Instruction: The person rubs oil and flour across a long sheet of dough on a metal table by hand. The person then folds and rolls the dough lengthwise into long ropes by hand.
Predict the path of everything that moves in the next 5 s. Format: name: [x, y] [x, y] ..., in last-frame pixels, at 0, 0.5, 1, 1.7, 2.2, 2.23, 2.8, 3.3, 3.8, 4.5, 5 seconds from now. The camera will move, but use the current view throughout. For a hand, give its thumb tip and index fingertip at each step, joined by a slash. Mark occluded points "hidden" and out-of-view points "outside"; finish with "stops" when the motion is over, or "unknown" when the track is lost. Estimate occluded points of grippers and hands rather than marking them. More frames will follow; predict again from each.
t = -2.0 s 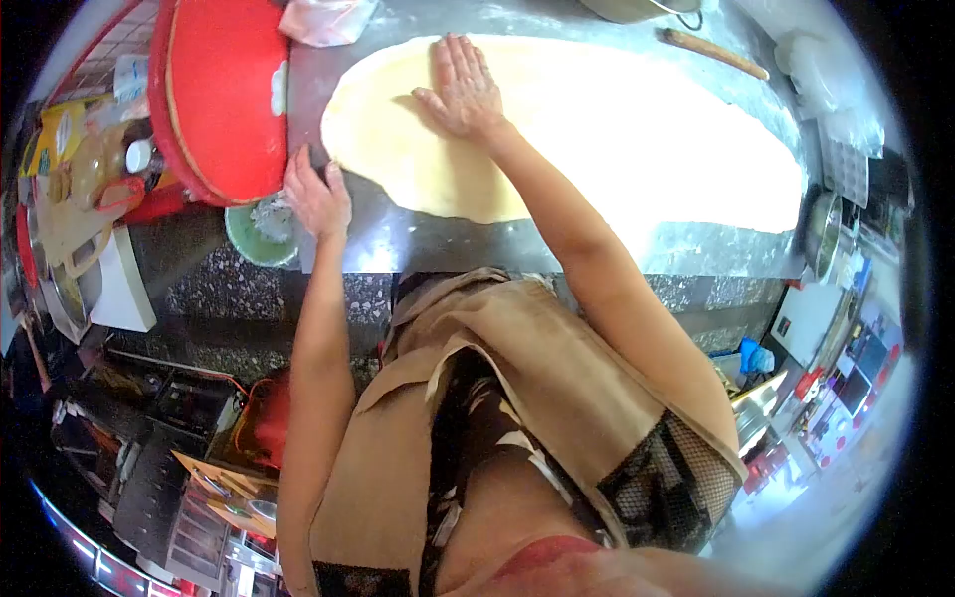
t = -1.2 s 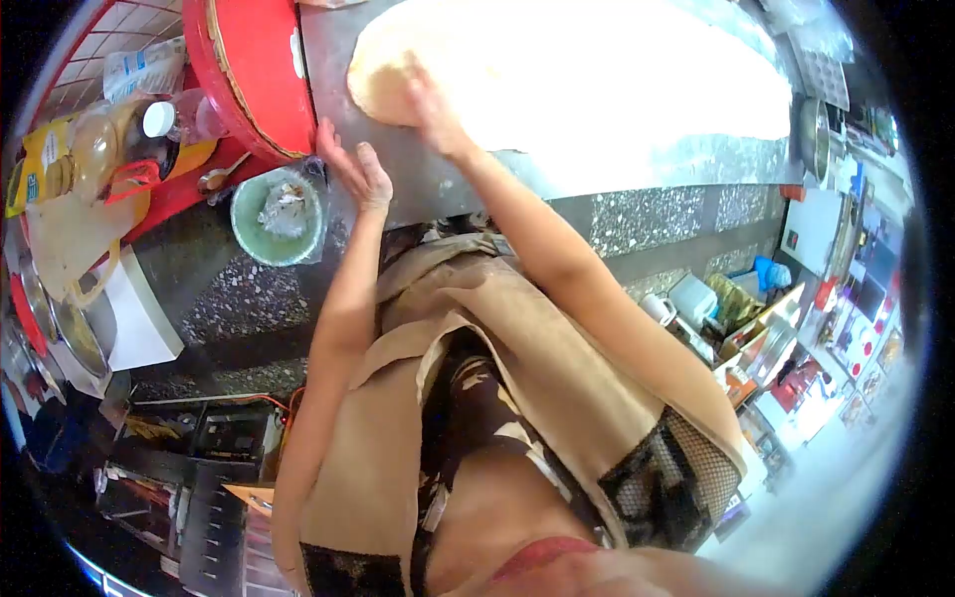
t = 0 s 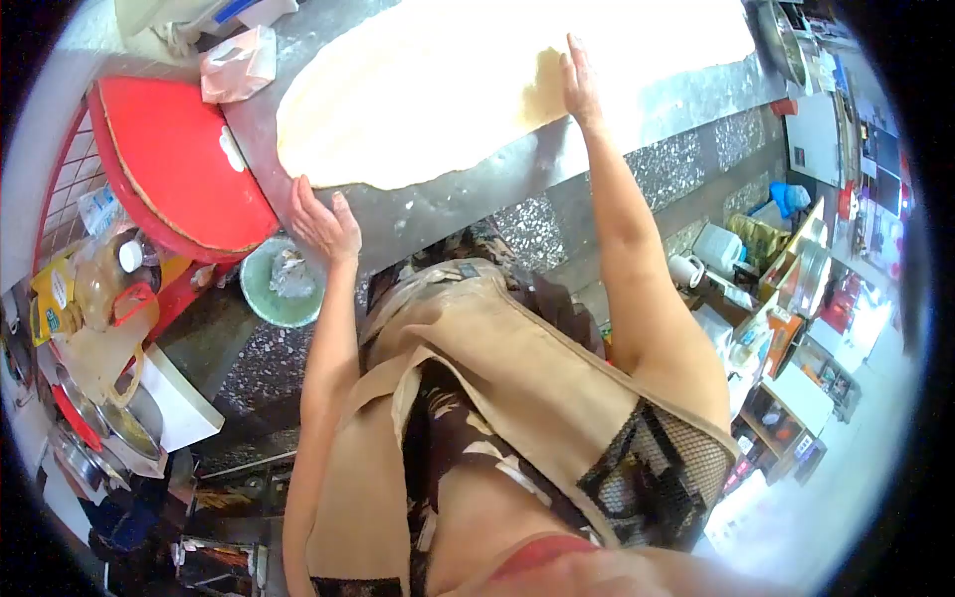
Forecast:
left hand: [337, 192]/[302, 177] [309, 185]/[280, 189] [307, 188]/[281, 189] [310, 187]/[280, 188] [306, 190]/[279, 192] [307, 191]/[280, 192] [359, 200]/[334, 212] [361, 195]/[334, 210] [361, 193]/[334, 209] [364, 196]/[335, 210] [335, 238]/[319, 227]
right hand: [559, 57]/[566, 38] [542, 29]/[569, 6] outside [403, 67]/[423, 16] [317, 115]/[291, 141] [347, 99]/[311, 127] [550, 93]/[550, 52] [514, 1]/outside [493, 12]/outside [550, 95]/[562, 51] [329, 211]/[317, 161]

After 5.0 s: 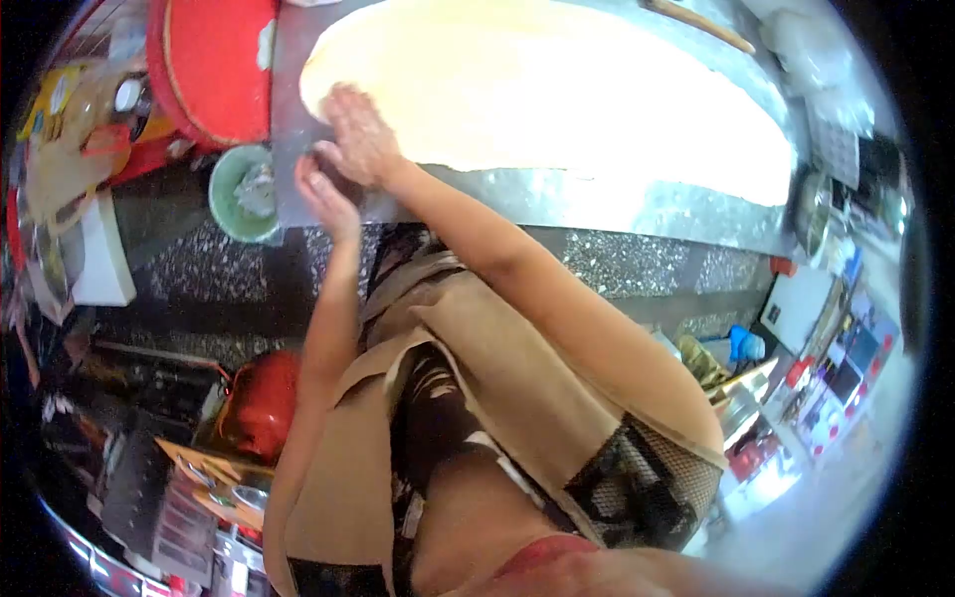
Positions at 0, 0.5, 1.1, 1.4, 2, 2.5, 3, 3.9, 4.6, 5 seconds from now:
translucent plastic oil jug: [66, 172] [66, 172] [66, 172] [66, 172] [71, 158] [21, 225] [319, 189] [748, 191] [775, 182] [773, 181]
left hand: [311, 173]/[303, 157] [299, 147]/[275, 135] [300, 147]/[275, 137] [298, 153]/[279, 142] [55, 205]/[58, 200] unknown
right hand: [319, 147]/[334, 96] [533, 26]/[577, 14] [293, 119]/[302, 63] [316, 163]/[314, 107] [397, 130]/[439, 100] [560, 130]/[614, 126] [607, 145]/[643, 127] [701, 184]/[710, 166] [758, 197]/[760, 188] unknown

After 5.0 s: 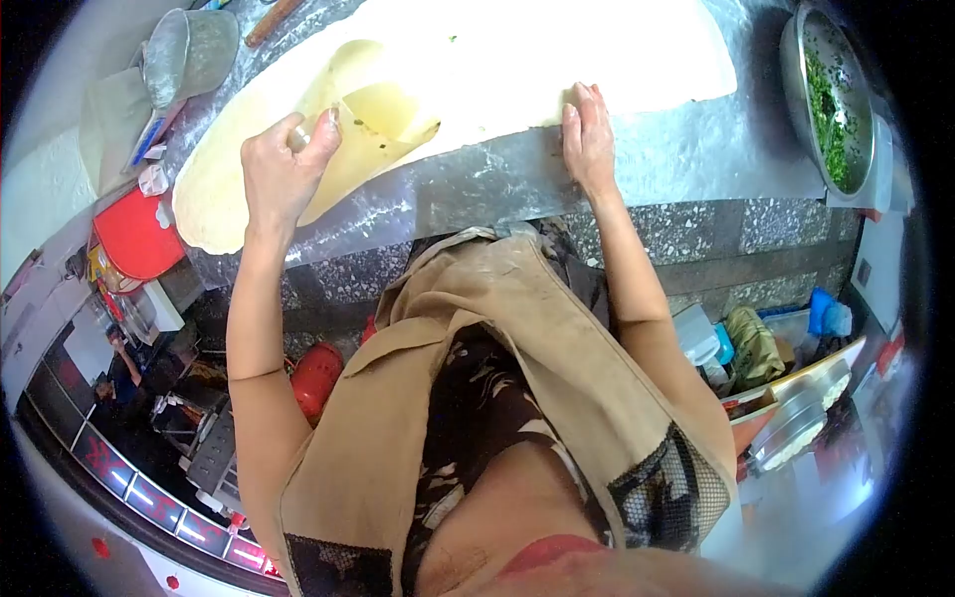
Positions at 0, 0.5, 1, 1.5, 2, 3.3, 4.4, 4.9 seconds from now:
translucent plastic oil jug: [363, 127] [342, 150] [300, 180] [293, 180] [260, 183] [422, 76] [212, 238] [248, 301]
left hand: [333, 116]/[307, 144] [308, 146]/[296, 172] [282, 175]/[270, 206] [270, 182]/[266, 205] [222, 247]/[227, 242] [395, 62]/[351, 88] [201, 287]/[202, 283] [261, 331]/[248, 345]

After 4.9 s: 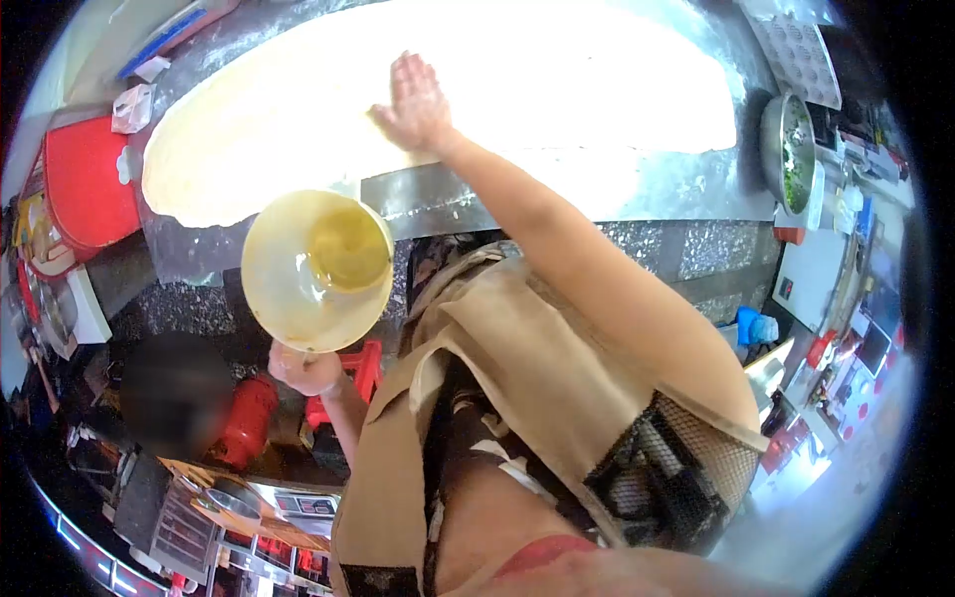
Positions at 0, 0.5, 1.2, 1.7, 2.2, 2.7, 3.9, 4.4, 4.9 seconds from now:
translucent plastic oil jug: [318, 269] [384, 226] [415, 216] [401, 250] [373, 240] [324, 256] [350, 242] [338, 249] [365, 246]
left hand: [305, 326]/[290, 345] [378, 315]/[372, 300] [403, 299]/[422, 300] [412, 297]/[386, 291] [374, 286]/[344, 293] [296, 315]/[291, 319] [329, 310]/[308, 316] [309, 319]/[300, 308] [352, 304]/[339, 302]
right hand: [372, 105]/[400, 59] [576, 70]/[600, 39] [694, 85]/[720, 86] [440, 40]/[477, 6] [473, 58]/[482, 17] [700, 96]/[725, 92] [590, 56]/[604, 23] [672, 105]/[696, 86] [359, 132]/[373, 82]

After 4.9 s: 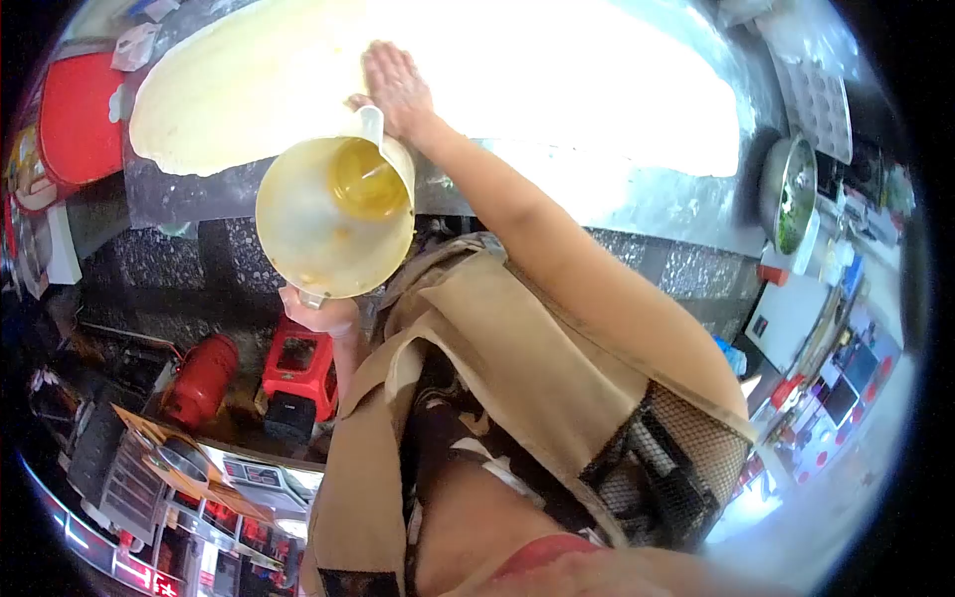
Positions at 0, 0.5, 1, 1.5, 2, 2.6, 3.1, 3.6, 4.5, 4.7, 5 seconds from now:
translucent plastic oil jug: [337, 213] [325, 204] [310, 216] [343, 221] [324, 210] [312, 214] [226, 265] [200, 244] [211, 240] [210, 239] [203, 233]
left hand: [315, 273]/[302, 269] [290, 271]/[265, 262] [277, 290]/[262, 272] [330, 270]/[300, 276] [292, 277]/[270, 268] [270, 271]/[253, 262] [181, 311]/[167, 306] [144, 296]/[147, 278] [164, 296]/[167, 272] [168, 284]/[183, 258] [163, 278]/[174, 256]
right hand: [352, 96]/[376, 48] [611, 111]/[638, 93] [680, 103]/[704, 100] [363, 21]/outside [584, 46]/[601, 15] [712, 133]/[737, 140] [542, 32]/[583, 7] [358, 98]/[391, 47] [445, 97]/[494, 62] [378, 94]/[440, 75] [389, 3]/[454, 4]

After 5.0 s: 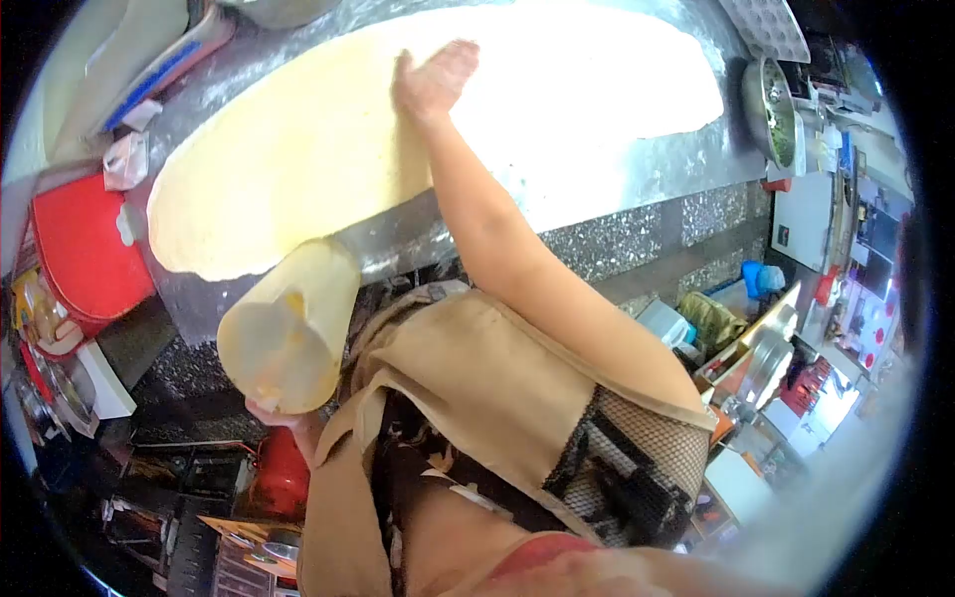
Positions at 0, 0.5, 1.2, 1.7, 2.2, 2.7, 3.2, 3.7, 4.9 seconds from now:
translucent plastic oil jug: [288, 328] [308, 310] [311, 306] [305, 307] [317, 293] [315, 306] [140, 459] [51, 400] [60, 348]
left hand: [262, 385]/[263, 360] [228, 374]/[229, 350] [234, 378]/[234, 352] [236, 373]/[235, 346] [226, 308]/[227, 284] [235, 399]/[232, 353] [155, 458]/[154, 452] [69, 433]/[63, 417] [184, 336]/[196, 336]
right hand: [400, 56]/[460, 43] [572, 81]/[590, 48] [610, 17]/[640, 16] [394, 128]/[378, 81] [690, 82]/[701, 82] unknown

